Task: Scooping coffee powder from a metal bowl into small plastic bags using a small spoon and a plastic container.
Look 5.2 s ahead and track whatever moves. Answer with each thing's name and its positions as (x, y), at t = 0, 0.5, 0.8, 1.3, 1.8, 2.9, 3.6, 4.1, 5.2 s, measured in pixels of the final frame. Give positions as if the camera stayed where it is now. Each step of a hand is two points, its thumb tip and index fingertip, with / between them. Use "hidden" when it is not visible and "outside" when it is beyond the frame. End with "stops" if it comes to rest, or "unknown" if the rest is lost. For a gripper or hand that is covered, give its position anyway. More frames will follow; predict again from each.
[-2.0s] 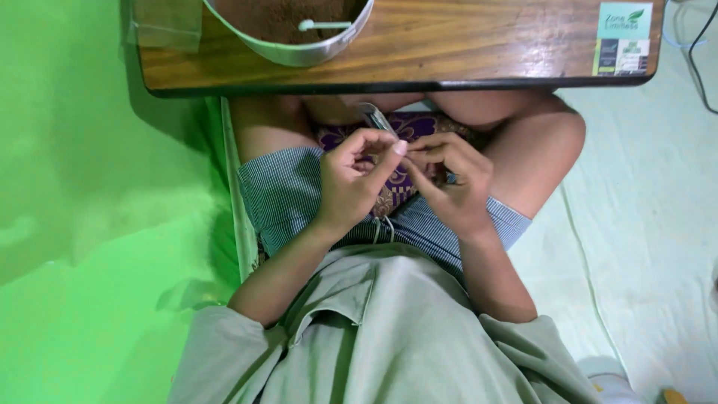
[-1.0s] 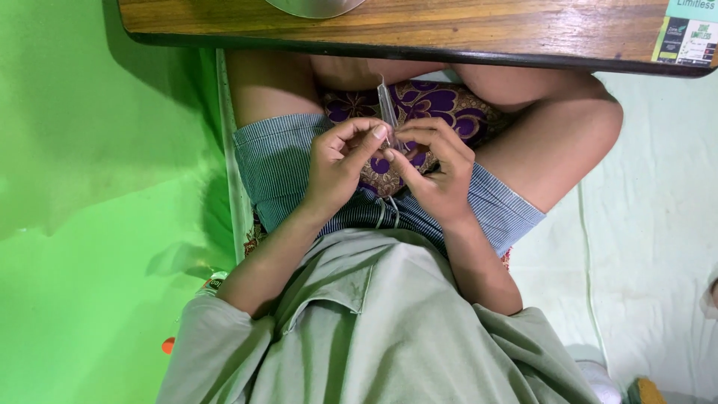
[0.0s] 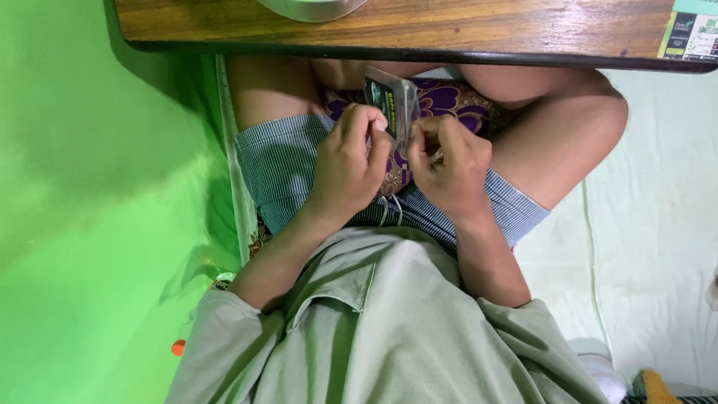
clear plastic bag with black coffee label: (392, 103) (393, 91) (420, 100) (388, 94) (441, 139) (431, 105) (423, 67) (393, 67) (379, 48)
left hand: (383, 127)/(382, 131) (409, 122)/(399, 133) (405, 127)/(391, 145) (424, 140)/(401, 162) (449, 164)/(461, 75) (436, 125)/(421, 12) (429, 97)/outside (428, 109)/outside (395, 122)/outside
right hand: (424, 124)/(420, 129) (417, 122)/(411, 122) (437, 123)/(436, 130) (427, 137)/(426, 119) (448, 136)/(464, 113) (494, 118)/(452, 94) (485, 93)/(457, 45) (431, 93)/(409, 76) (423, 84)/(406, 68)

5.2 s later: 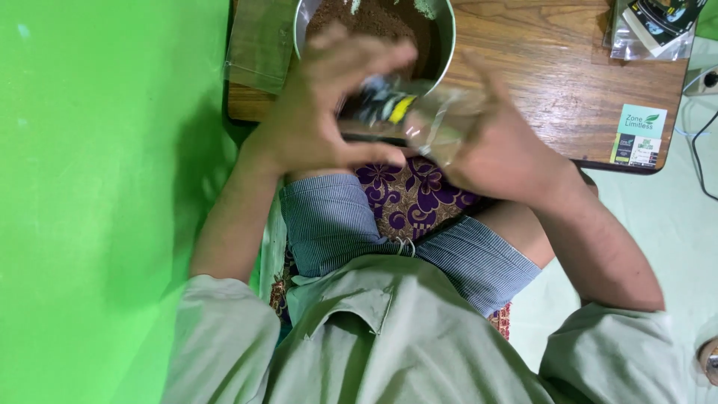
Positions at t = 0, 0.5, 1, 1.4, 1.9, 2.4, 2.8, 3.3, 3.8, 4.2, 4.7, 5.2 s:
clear plastic bag with black coffee label: (393, 110) (376, 65) (367, 70) (371, 75) (364, 94) (341, 85) (350, 81) (350, 87) (369, 81) (390, 90) (354, 95) (261, 53)
left hand: (402, 163)/(404, 56) (379, 78)/(323, 6) (360, 78)/(318, 7) (365, 79)/(313, 1) (361, 110)/(316, 13) (373, 120)/(330, 21) (365, 114)/(331, 18) (365, 112)/(327, 19) (365, 98)/(373, 76) (374, 128)/(343, 38) (390, 146)/(384, 55) (242, 70)/(271, 32)
right hand: (424, 138)/(411, 126) (401, 123)/(388, 101) (392, 141)/(373, 99) (396, 140)/(376, 100) (398, 153)/(365, 138) (400, 148)/(362, 124) (383, 140)/(368, 111) (389, 149)/(368, 131) (393, 122)/(359, 117) (412, 151)/(399, 132) (389, 159)/(372, 121) (408, 118)/(409, 101)

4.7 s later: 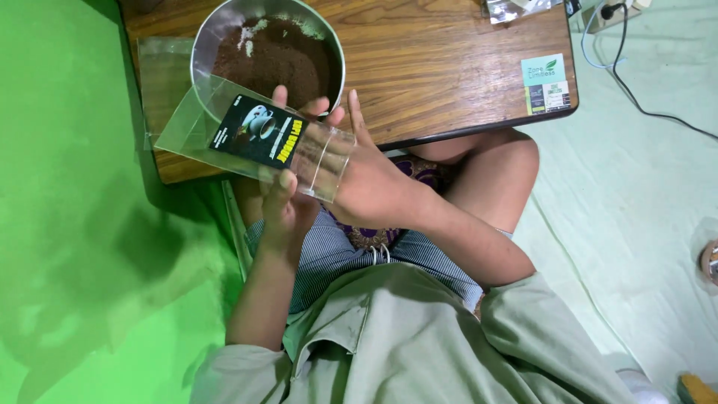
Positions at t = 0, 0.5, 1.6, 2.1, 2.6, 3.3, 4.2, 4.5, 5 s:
clear plastic bag with black coffee label: (258, 135) (176, 117) (194, 89) (209, 84) (214, 81) (223, 65) (256, 43) (271, 58) (225, 148)
small white plastic spoon: hidden (301, 126) (376, 143) (355, 127) (364, 97) (373, 91) (327, 66) (315, 95) (365, 82)
metal bowl of coffee powder: (269, 63) (269, 63) (349, 95) (340, 68) stops
left hand: (295, 174)/(280, 90) (159, 138)/(180, 97) (200, 105)/(222, 73) (245, 100)/(247, 66) (275, 97)/(195, 67) (290, 81)/(203, 54) (287, 57)/(223, 19) (253, 71)/(296, 45) (170, 160)/(232, 123)
right hand: (316, 182)/(288, 152) (329, 137)/(322, 122) (397, 144)/(394, 133) (379, 127)/(374, 105) (395, 92)/(391, 83) (394, 86)/(384, 84) (352, 73)/(357, 82) (347, 130)/(349, 131) (401, 99)/(403, 118)

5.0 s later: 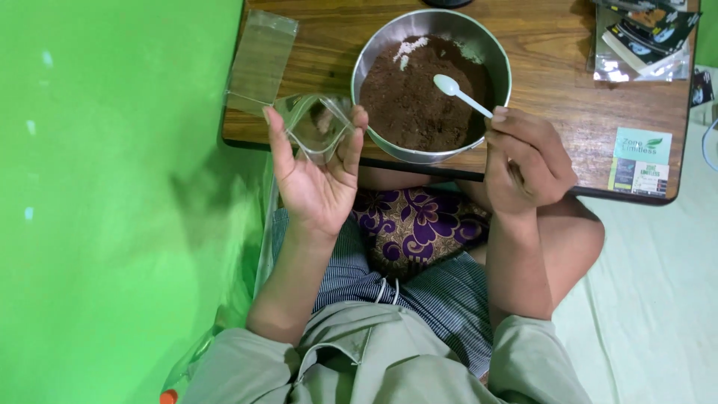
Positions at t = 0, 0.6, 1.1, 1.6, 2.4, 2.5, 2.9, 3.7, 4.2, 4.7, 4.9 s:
clear plastic bag with black coffee label: (314, 123) (305, 100) (314, 81) (321, 89) (318, 104) (314, 104) (328, 77) (344, 57) stops
small white plastic spoon: (463, 97) (450, 94) (449, 92) (457, 90) (460, 98) (463, 92) (461, 98) (449, 80) (451, 72) (371, 68) (363, 64)
left hand: (266, 119)/(329, 102) (337, 105)/(269, 69) (344, 85)/(306, 53) (323, 158)/(333, 87) (320, 161)/(340, 108) (327, 152)/(334, 100) (377, 100)/(332, 42) (402, 95)/(342, 17) (398, 87)/(358, 28) (397, 95)/(354, 26) (396, 83)/(344, 24)
right hand: (493, 122)/(490, 140) (471, 119)/(466, 113) (470, 114)/(465, 109) (476, 109)/(472, 102) (482, 112)/(475, 107) (482, 111)/(484, 102) (478, 114)/(487, 99) (462, 94)/(465, 87) (473, 85)/(481, 87) (398, 89)/(392, 83) (398, 92)/(388, 91)

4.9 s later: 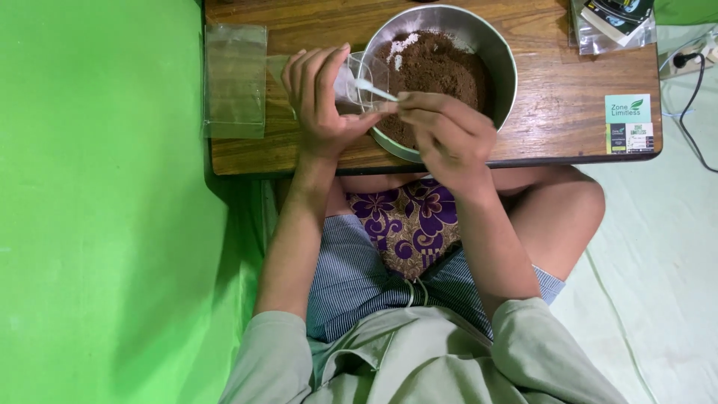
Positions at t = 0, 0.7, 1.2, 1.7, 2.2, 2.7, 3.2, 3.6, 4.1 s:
clear plastic bag with black coffee label: (348, 83) (267, 74) (292, 59) (286, 120) (313, 95) (321, 106) (343, 94) (352, 90) (356, 94)
small white plastic spoon: (376, 90) (471, 100) (468, 110) (466, 115) (467, 121) (459, 112) (454, 104) (444, 103) (459, 104)
left hand: (400, 101)/(345, 49) (328, 78)/(235, 36) (343, 61)/(274, 25) (326, 136)/(227, 78) (368, 97)/(274, 71) (370, 118)/(287, 74) (380, 106)/(324, 75) (391, 111)/(337, 74) (393, 109)/(348, 70)
right hand: (414, 114)/(406, 115) (496, 112)/(505, 116) (495, 119)/(501, 118) (491, 123)/(493, 120) (492, 119)/(497, 119) (481, 125)/(490, 121) (474, 110)/(476, 104) (458, 110)/(465, 106) (488, 115)/(502, 120)

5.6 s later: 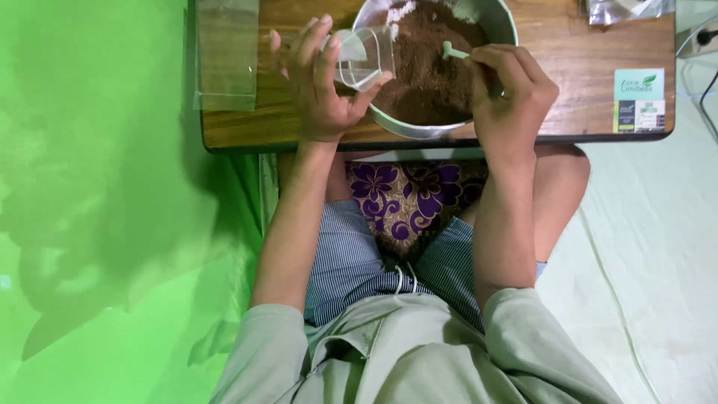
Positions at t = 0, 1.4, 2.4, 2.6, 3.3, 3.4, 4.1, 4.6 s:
clear plastic bag with black coffee label: (355, 54) (363, 59) (360, 52) (358, 53) (359, 57) (358, 57) (327, 52) (349, 50)
small white plastic spoon: (455, 52) (416, 68) (476, 59) (469, 58) (395, 62) (425, 64) (455, 71) (468, 65)
left hand: (394, 70)/(339, 41) (402, 78)/(355, 35) (392, 64)/(361, 37) (392, 68)/(359, 35) (397, 72)/(355, 39) (393, 71)/(347, 43) (368, 69)/(293, 33) (386, 68)/(341, 28)
right hand: (470, 66)/(471, 56) (454, 96)/(454, 109) (499, 67)/(515, 69) (499, 67)/(515, 67) (427, 95)/(428, 105) (462, 92)/(464, 107) (467, 77)/(472, 75) (494, 73)/(507, 79)

